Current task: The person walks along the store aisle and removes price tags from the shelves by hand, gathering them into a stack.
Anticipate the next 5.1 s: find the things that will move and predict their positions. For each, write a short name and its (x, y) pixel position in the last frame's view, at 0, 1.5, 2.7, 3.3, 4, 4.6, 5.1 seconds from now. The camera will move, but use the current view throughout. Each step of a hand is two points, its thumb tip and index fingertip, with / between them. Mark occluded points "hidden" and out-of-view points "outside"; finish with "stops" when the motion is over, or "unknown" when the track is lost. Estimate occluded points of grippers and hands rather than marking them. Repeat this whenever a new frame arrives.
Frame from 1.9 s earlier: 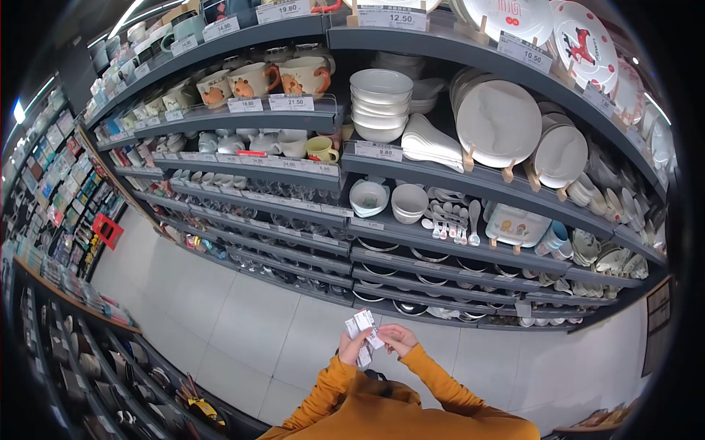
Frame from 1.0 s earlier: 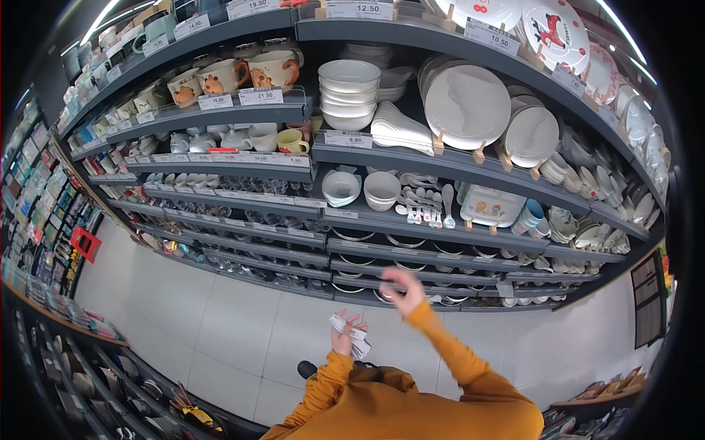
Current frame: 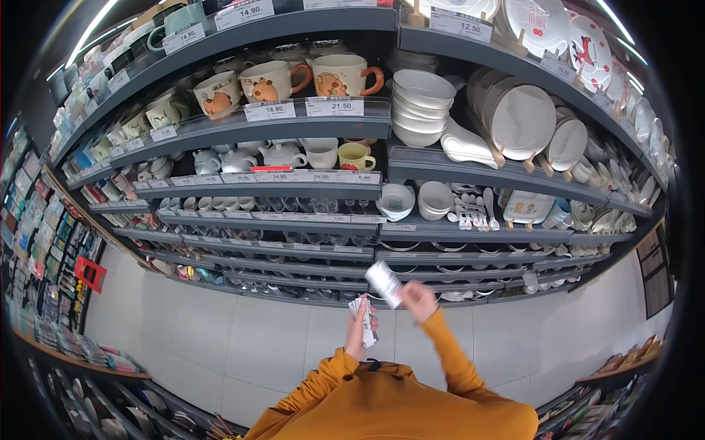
stack of white price tags: (365, 321) (360, 328) (350, 350) (336, 338) (325, 347) (310, 333) (300, 324)
small white price tag: (401, 228) (368, 317) hidden hidden hidden hidden hidden
small white price tag: (334, 218) (334, 218) (334, 218) (334, 218) (334, 218) (334, 218) (327, 275)
left hand: (363, 304)/(369, 301) (358, 314)/(358, 314) (357, 339)/(353, 326) (332, 321)/(334, 315) (326, 331)/(332, 324) (307, 315)/(313, 309) (298, 305)/(305, 300)
right hand: (398, 294)/(401, 299) (382, 325)/(380, 320) (369, 218)/(371, 216) (342, 335)/(343, 330) (349, 222)/(351, 216) (345, 216)/(349, 214) (343, 288)/(342, 283)

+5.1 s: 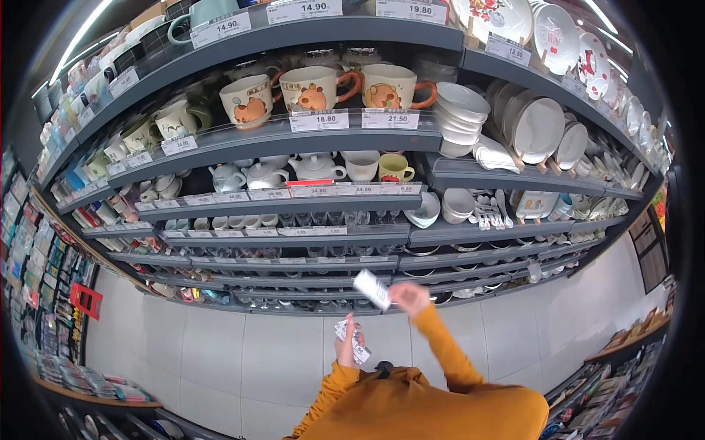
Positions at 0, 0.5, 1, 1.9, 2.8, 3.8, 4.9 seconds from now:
stack of white price tags: (352, 341) (364, 341) (372, 359) (364, 342) (360, 350) (350, 344) (369, 358)
white 5.90 price tag: (401, 189) (401, 189) (400, 189) (393, 259) hidden hidden hidden
white 21.50 price tag: (390, 120) (390, 120) (390, 120) (390, 120) (390, 120) (371, 299) hidden
left hand: (350, 322)/(353, 316) (366, 327)/(363, 316) (378, 345)/(385, 339) (364, 329)/(368, 324) (365, 336)/(360, 327) (345, 330)/(349, 322) (365, 345)/(377, 351)
right hand: (393, 299)/(392, 294) (395, 319)/(395, 307) (410, 195)/(417, 181) (415, 273)/(416, 270) (418, 151)/(420, 136) (388, 305)/(387, 298) (374, 185)/(374, 182)

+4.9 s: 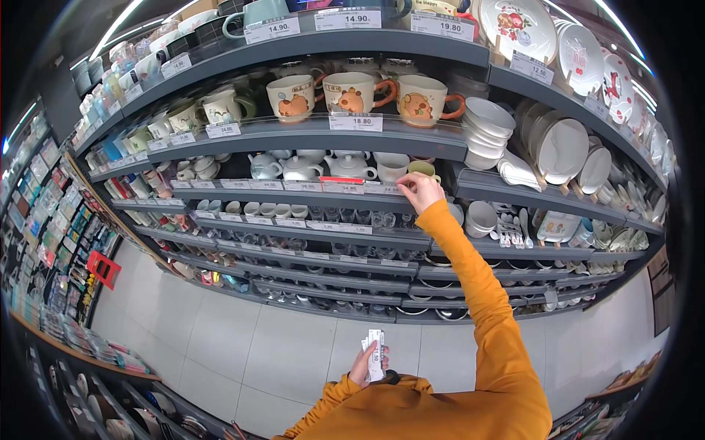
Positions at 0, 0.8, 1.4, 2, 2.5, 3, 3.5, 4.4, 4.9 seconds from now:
stack of white price tags: (374, 354) (392, 354) (331, 354) (290, 358) (263, 334) (268, 347) (273, 351) (275, 351) (269, 363)
white price tag: (384, 188) (395, 341) hidden hidden hidden hidden hidden hidden hidden
white 18.80 price tag: (356, 122) (356, 122) (356, 122) (353, 115) (275, 312) hidden hidden hidden hidden
white price tag: (344, 188) (344, 188) (344, 188) (344, 188) (344, 188) (344, 188) (301, 186) (284, 356) hidden
left hand: (374, 340)/(384, 348) (397, 345)/(398, 342) (334, 352)/(337, 334) (297, 346)/(306, 343) (259, 318)/(268, 315) (269, 335)/(271, 324) (271, 333)/(279, 329) (273, 337)/(276, 331) (264, 344)/(273, 341)
right hand: (401, 187)/(402, 184) (404, 357)/(405, 351) (367, 184)/(375, 160) (362, 106)/(367, 97) (282, 311)/(284, 309) (309, 252)/(312, 245) (300, 184)/(301, 175) (279, 350)/(283, 347) (313, 232)/(314, 221)

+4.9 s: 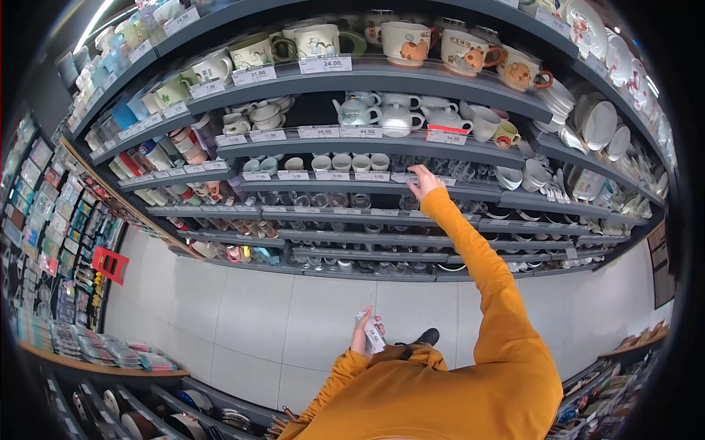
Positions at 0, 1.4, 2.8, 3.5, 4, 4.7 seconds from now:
stack of white price tags: (372, 333) (397, 308) (389, 290) (289, 289) (325, 290) (332, 289)
small white price tag: (372, 176) (372, 176) (372, 176) (372, 176) (369, 177) (345, 255)
left hand: (367, 313)/(371, 308) (401, 295)/(399, 284) (382, 268)/(392, 268) (289, 278)/(294, 273) (329, 274)/(332, 268) (322, 267)/(334, 267)
right hand: (411, 183)/(411, 172) (433, 260)/(432, 253) (454, 172)/(456, 173) (310, 275)/(311, 275) (380, 177)/(383, 171) (355, 260)/(356, 260)

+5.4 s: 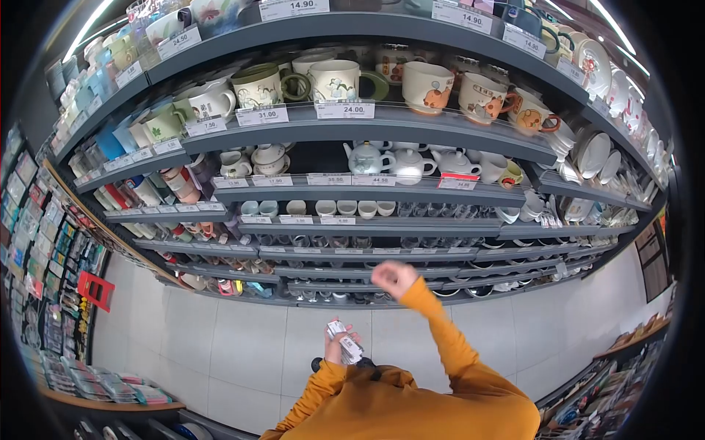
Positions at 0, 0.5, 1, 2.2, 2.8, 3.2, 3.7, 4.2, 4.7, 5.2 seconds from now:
white 24.00 price tag: (345, 110) (345, 110) (343, 106) (346, 337) hidden hidden hidden hidden hidden hidden
white 44.90 price tag: (373, 180) (373, 180) (373, 180) (373, 180) (371, 180) (375, 177) (346, 315) (353, 336) hidden hidden
left hand: (344, 333)/(337, 321) (342, 328)/(344, 320) (341, 324)/(345, 318) (342, 322)/(340, 313) (343, 327)/(345, 320) (345, 329)/(347, 322) (332, 317)/(352, 318) (347, 325)/(359, 324) (341, 330)/(351, 328) (341, 329)/(353, 327)
right hand: (376, 280)/(376, 275) (365, 107)/(370, 94) (367, 102)/(368, 104) (387, 250)/(389, 239) (384, 182)/(387, 173) (389, 173)/(392, 172) (358, 319)/(358, 318) (373, 294)/(375, 294) (356, 239)/(355, 235) (351, 185)/(351, 176)

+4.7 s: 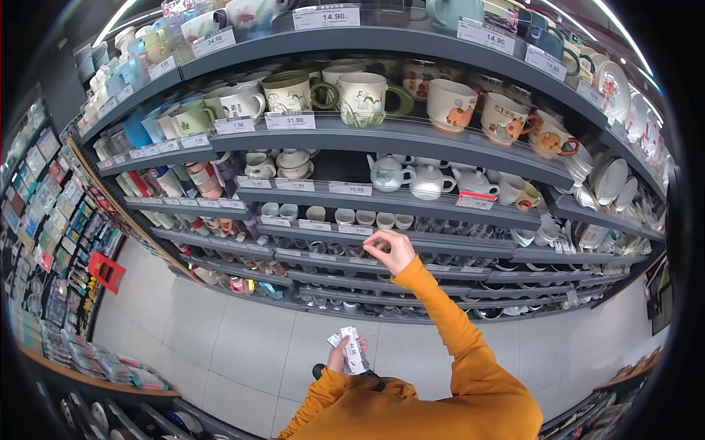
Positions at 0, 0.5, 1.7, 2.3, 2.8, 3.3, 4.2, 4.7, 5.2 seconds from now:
stack of white price tags: (349, 350) (350, 350) (348, 347) (360, 382) (371, 387) (368, 383) (340, 354) (316, 354) (281, 325)
small white price tag: (315, 225) (315, 225) (315, 225) (315, 225) (315, 225) (315, 225) (315, 225) (310, 224) (300, 268)
left hand: (347, 337)/(357, 336) (348, 336)/(360, 336) (350, 334)/(346, 320) (369, 364)/(372, 357) (381, 374)/(386, 367) (368, 365)/(377, 363) (348, 351)/(344, 332) (326, 347)/(333, 336) (281, 306)/(291, 307)
right hand: (371, 248)/(370, 245) (371, 196)/(372, 187) (367, 327)/(372, 332) (370, 247)/(374, 233) (367, 232)/(369, 224) (369, 226)/(373, 224) (354, 315)/(357, 314) (315, 229)/(317, 222) (307, 271)/(307, 270)

